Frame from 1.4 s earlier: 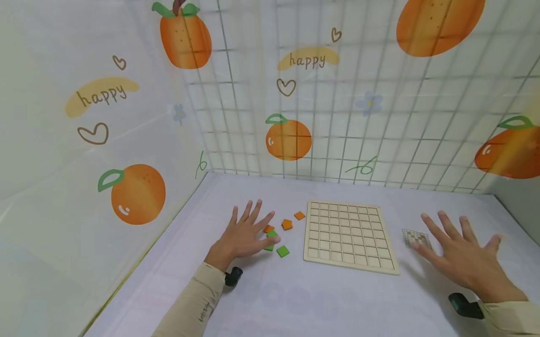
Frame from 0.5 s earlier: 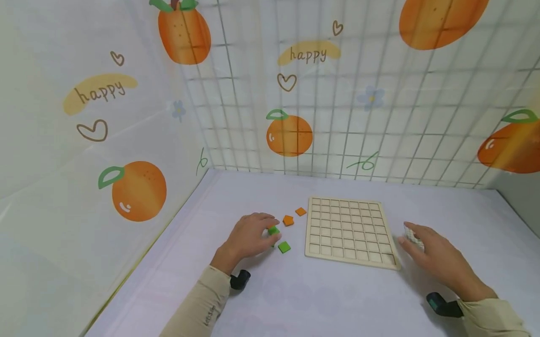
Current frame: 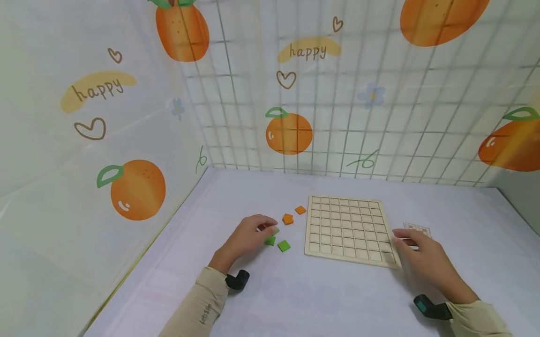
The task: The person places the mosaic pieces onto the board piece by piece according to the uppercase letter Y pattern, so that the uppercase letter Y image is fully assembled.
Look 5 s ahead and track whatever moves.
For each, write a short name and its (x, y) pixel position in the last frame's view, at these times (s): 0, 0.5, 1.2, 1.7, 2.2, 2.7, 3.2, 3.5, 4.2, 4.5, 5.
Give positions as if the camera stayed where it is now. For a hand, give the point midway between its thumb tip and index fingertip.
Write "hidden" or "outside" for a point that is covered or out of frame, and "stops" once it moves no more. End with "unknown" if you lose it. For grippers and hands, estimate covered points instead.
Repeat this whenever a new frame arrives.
green square mosaic tile: (270, 241) (270, 241) (270, 241) (270, 241) (270, 241) (269, 240) (269, 239) (265, 233) (267, 226) (272, 225) (285, 217)
left hand: (275, 226) (269, 233) (268, 239) (268, 239) (267, 240) (268, 240) (266, 237) (263, 230) (266, 225) (271, 224) (284, 218)
right hand: (390, 234) (385, 241) (379, 247) stops

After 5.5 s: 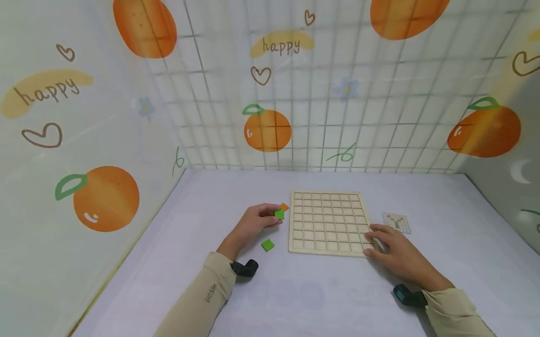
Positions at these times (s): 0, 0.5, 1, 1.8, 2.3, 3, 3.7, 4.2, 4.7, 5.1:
green square mosaic tile: (279, 214) (287, 212) (296, 213) (315, 218) (326, 222) (331, 228) (332, 234) stops
left hand: (278, 214) (287, 211) (295, 213) (313, 219) (324, 222) (328, 228) (330, 231) stops

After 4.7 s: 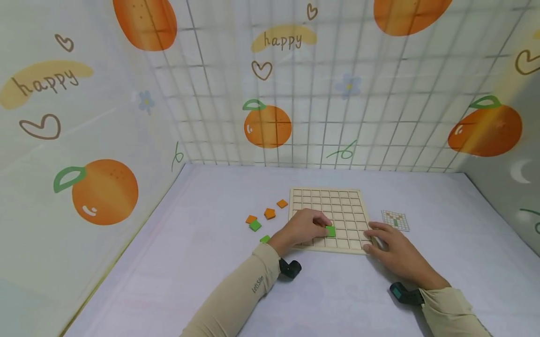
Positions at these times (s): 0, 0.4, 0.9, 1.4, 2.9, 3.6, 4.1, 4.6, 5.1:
left hand: (328, 229) (329, 230) (329, 229) (329, 228) (273, 219) (267, 233) stops

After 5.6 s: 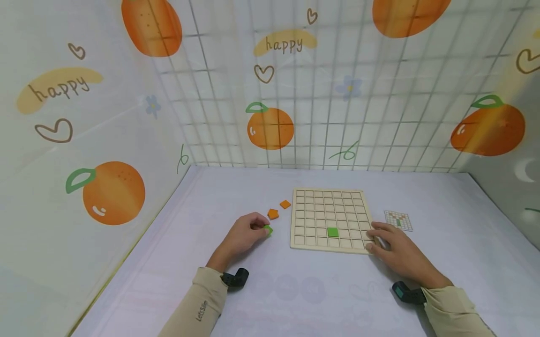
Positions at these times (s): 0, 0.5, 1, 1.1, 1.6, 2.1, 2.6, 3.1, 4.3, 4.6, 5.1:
green square mosaic tile: (267, 229) (270, 229) (284, 224) (287, 223) (300, 222) (310, 220) (315, 221) (319, 219) (327, 220) stops
left hand: (267, 228) (270, 226) (284, 221) (287, 220) (301, 218) (308, 219) (313, 220) (318, 219) (325, 218) stops

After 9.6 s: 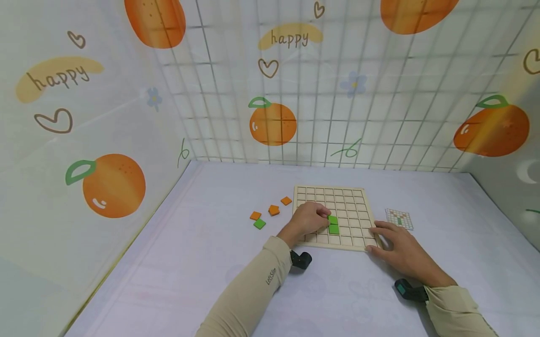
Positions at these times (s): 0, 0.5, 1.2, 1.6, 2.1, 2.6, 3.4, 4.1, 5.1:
left hand: (328, 219) (327, 218) (318, 209) (304, 210) (279, 207) (260, 206) (257, 219) stops

